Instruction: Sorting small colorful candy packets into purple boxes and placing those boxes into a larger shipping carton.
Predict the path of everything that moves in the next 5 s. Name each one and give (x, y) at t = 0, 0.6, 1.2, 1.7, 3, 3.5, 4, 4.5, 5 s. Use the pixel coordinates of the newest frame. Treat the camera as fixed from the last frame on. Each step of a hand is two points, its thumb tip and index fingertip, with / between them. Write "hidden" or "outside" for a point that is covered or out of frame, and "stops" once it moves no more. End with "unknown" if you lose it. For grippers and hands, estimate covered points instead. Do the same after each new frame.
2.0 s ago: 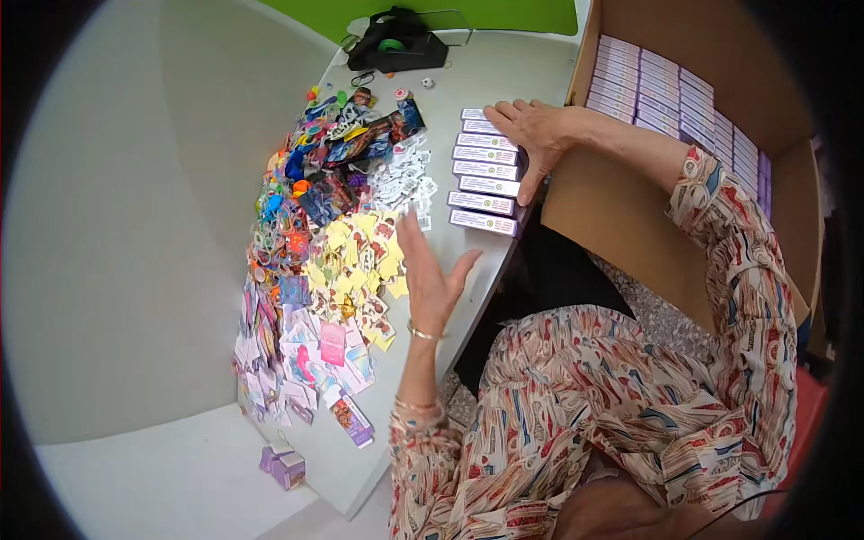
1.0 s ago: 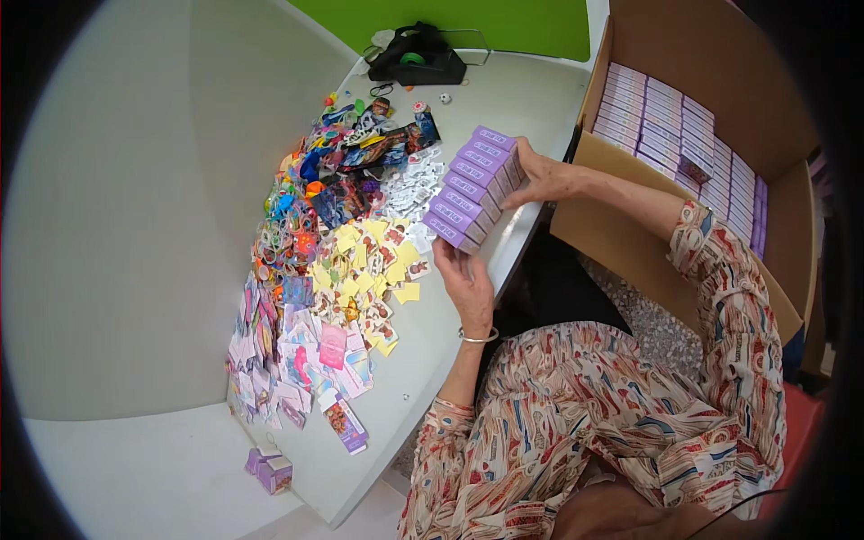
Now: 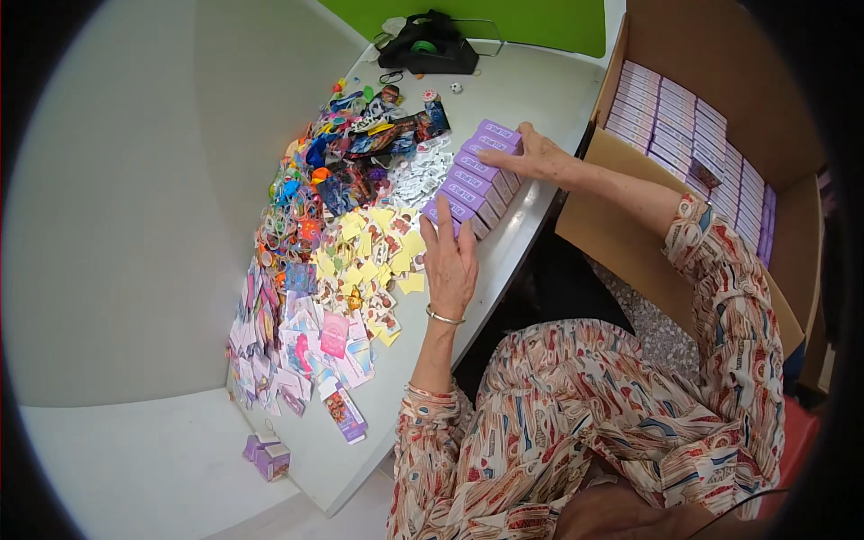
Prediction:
row of closed purple boxes: (475, 180) (475, 177) (480, 172) (485, 166) (488, 194) (493, 191) (540, 89) (694, 212) (692, 267)
left hand: (469, 225)/(436, 195) (477, 216)/(438, 190) (484, 187)/(448, 149) (500, 185)/(470, 149) (399, 199)/(403, 190) (468, 237)/(466, 222) (498, 160)/(488, 132) (683, 225)/(679, 208) (683, 274)/(678, 259)
right hand: (482, 160)/(519, 139) (483, 165)/(515, 143) (482, 165)/(507, 138) (484, 163)/(509, 140) (490, 167)/(512, 148) (498, 169)/(518, 151) (553, 70)/(554, 62) (712, 199)/(703, 209) (699, 255)/(691, 267)

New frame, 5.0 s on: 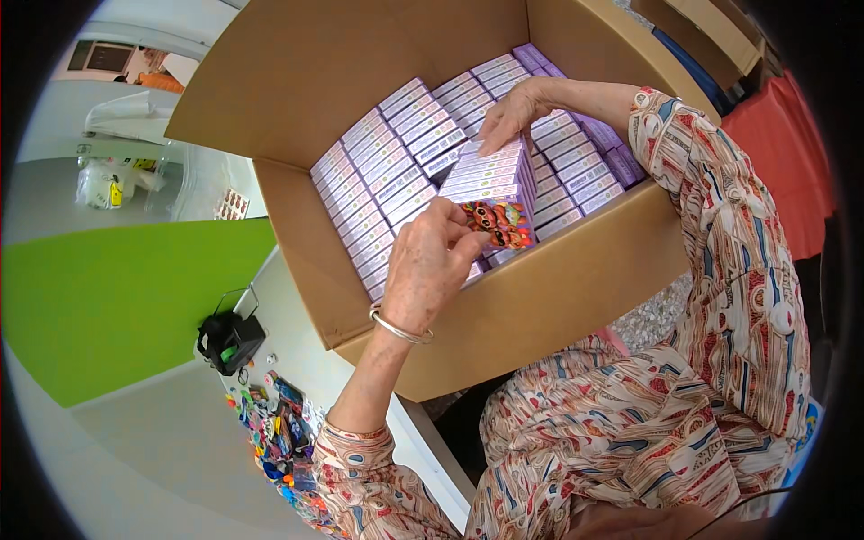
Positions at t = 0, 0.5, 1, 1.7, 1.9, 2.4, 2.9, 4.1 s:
row of closed purple boxes: (489, 186) (485, 157) (484, 163) (469, 161) (474, 161) (468, 163) (471, 173) (444, 183)
left hand: (480, 235)/(459, 228) (523, 216)/(512, 235) (536, 213)/(529, 245) (513, 210)/(528, 239) (544, 208)/(524, 245) (511, 230)/(503, 252) (440, 208)/(450, 218) (424, 250)/(426, 242)
right hand: (481, 157)/(496, 164) (473, 145)/(476, 138) (475, 160)/(462, 134) (459, 156)/(463, 110) (466, 157)/(493, 118) (517, 228)/(546, 212) (432, 115)/(469, 120) (447, 159)/(456, 207)

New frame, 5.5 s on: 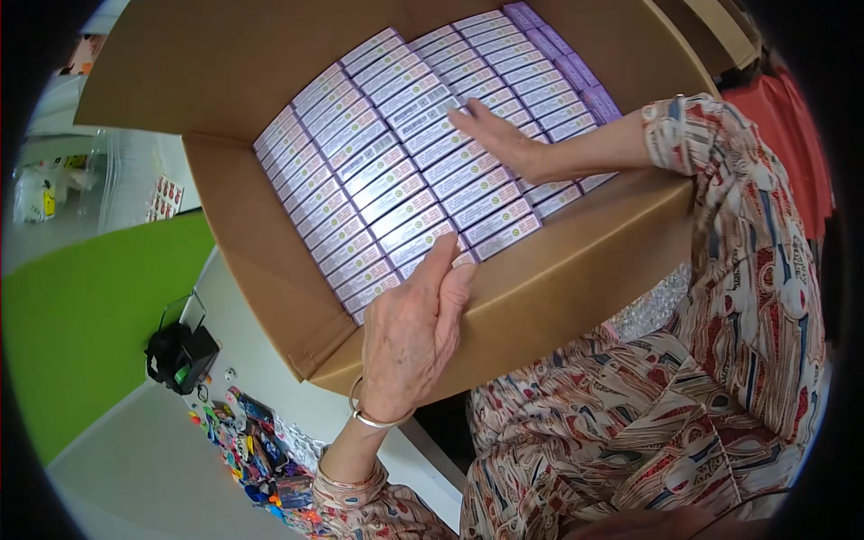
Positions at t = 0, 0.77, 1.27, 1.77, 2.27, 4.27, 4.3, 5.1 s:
purple cartoon-printed box: hidden outside outside (457, 536) outside (385, 529) (387, 525) (405, 509)
flat purple box blank: hidden hidden hidden hidden (429, 528) (407, 518) stops
left hand: (467, 270)/(448, 239) (425, 321)/(403, 331) (427, 532)/(423, 534) (467, 511)/(456, 533) outside (387, 500)/(367, 499) (390, 496)/(370, 493) (419, 479)/(377, 471)
right hand: (448, 120)/(472, 107) (418, 128)/(429, 89) (328, 378)/(278, 385) (438, 482)/(409, 487) (433, 497)/(407, 493) (405, 483)/(384, 474) (409, 483)/(387, 475) (426, 484)/(411, 467)

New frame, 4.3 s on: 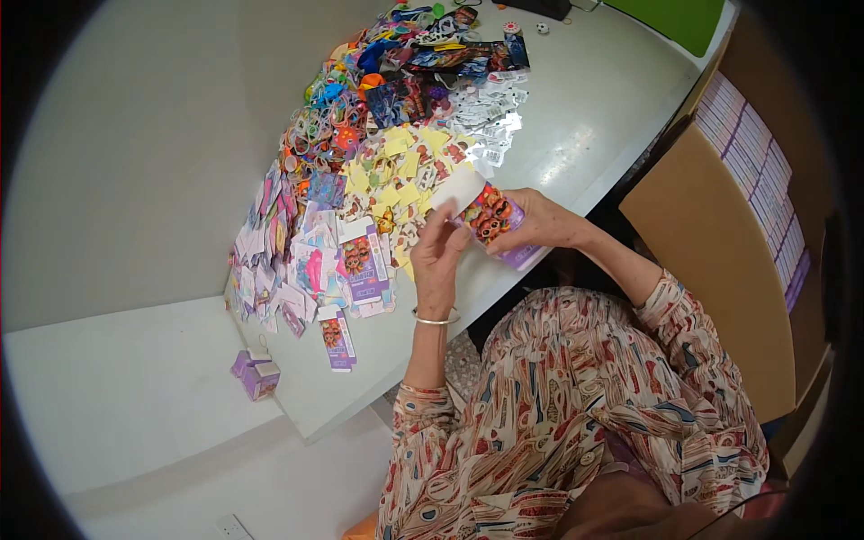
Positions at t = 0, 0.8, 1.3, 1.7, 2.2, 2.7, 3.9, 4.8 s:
purple cartoon-printed box: (497, 221) (521, 243) (521, 237) (531, 237) (556, 239) (544, 244) (560, 256) (541, 171)
left hand: (467, 226)/(455, 201) (499, 258)/(484, 205) (497, 255)/(475, 194) (497, 253)/(488, 210) (497, 237)/(482, 196) (476, 226)/(480, 211) (503, 234)/(491, 208) (512, 191)/(513, 183)
right hand: (495, 246)/(482, 218) (513, 267)/(505, 246) (514, 254)/(510, 233) (511, 246)/(501, 197) (508, 219)/(504, 201) (502, 221)/(509, 210) (504, 227)/(506, 206) (539, 219)/(550, 151)

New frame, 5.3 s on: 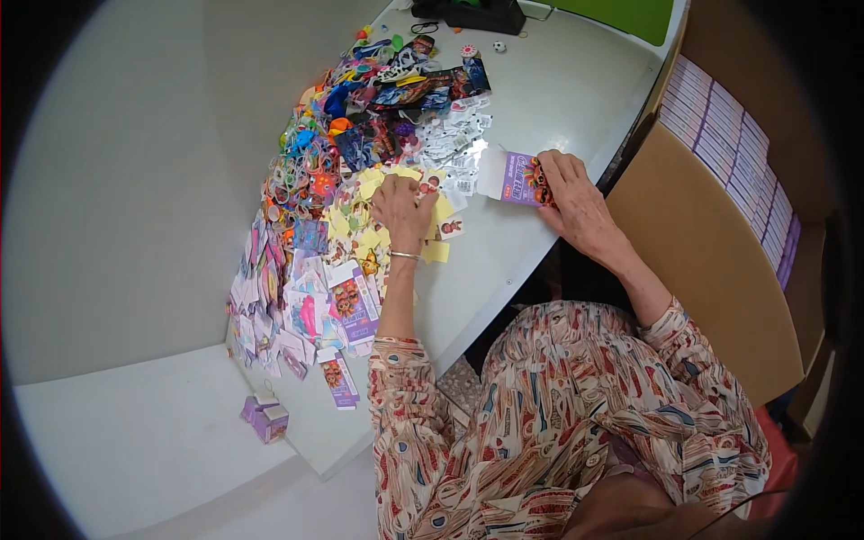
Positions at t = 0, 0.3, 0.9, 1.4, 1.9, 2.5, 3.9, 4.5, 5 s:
purple cartoon-printed box: (522, 178) (523, 176) (539, 171) (545, 157) (458, 231) (497, 196) (521, 180) (516, 183) (534, 175)
small red cartoon sticker: hidden (402, 184) (450, 181) (443, 184) (402, 194) hidden hidden hidden hidden
small whitish sticker: hidden hidden hidden hidden hidden hidden (423, 152) (459, 164) hidden
left hand: (433, 196)/(415, 184) (409, 181)/(397, 181) (461, 183)/(453, 175) (446, 180)/(439, 171) (407, 192)/(404, 183) (447, 178)/(441, 168) (417, 160)/(418, 156) (455, 167)/(454, 164) (462, 196)/(452, 188)
right hand: (547, 205)/(542, 154) (548, 207)/(543, 151) (563, 204)/(560, 151) (558, 205)/(556, 149) (497, 264)/(465, 218) (515, 229)/(514, 171) (537, 217)/(542, 160) (536, 219)/(538, 162) (551, 210)/(556, 156)

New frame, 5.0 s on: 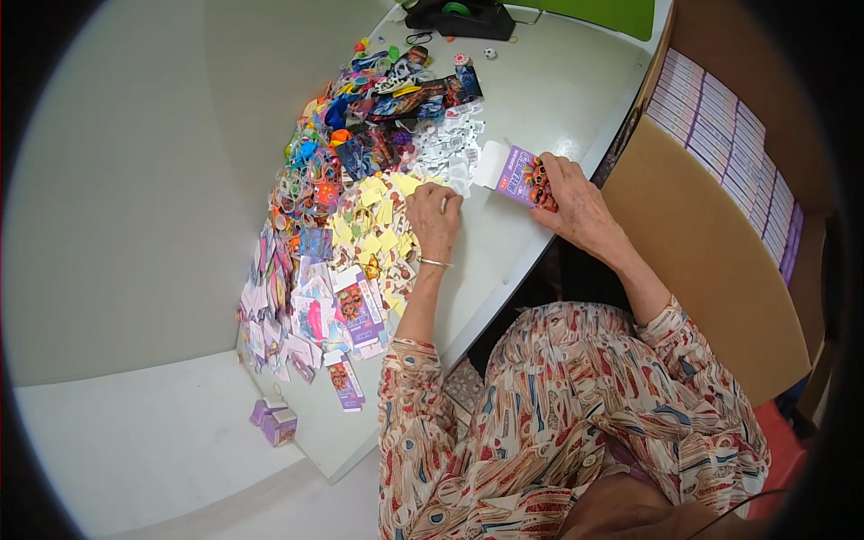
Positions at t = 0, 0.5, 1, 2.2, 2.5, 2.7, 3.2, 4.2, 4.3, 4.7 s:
purple cartoon-printed box: (524, 178) (523, 178) (530, 176) (511, 193) (490, 218) (487, 219) stops
small whitish sticker: hidden hidden (433, 181) (453, 179) (454, 199) hidden hidden hidden hidden hidden
blue picture card packet: (316, 243) (316, 243) (316, 243) (316, 243) (316, 243) (316, 243) (322, 239) (435, 223) (443, 220) hidden
left hand: (459, 201)/(449, 195) (439, 187)/(432, 187) (429, 177)/(426, 180) (447, 180)/(442, 171) (464, 217)/(460, 207) (407, 212)/(405, 207) (317, 243)/(297, 241) (426, 223)/(427, 221) (426, 218)/(427, 216) (449, 225)/(449, 217)
right hand: (542, 211)/(544, 158) (541, 213)/(543, 160) (545, 211)/(552, 156) (533, 227)/(529, 168) (514, 245)/(501, 189) (509, 248)/(497, 193) (503, 251)/(491, 197) stops

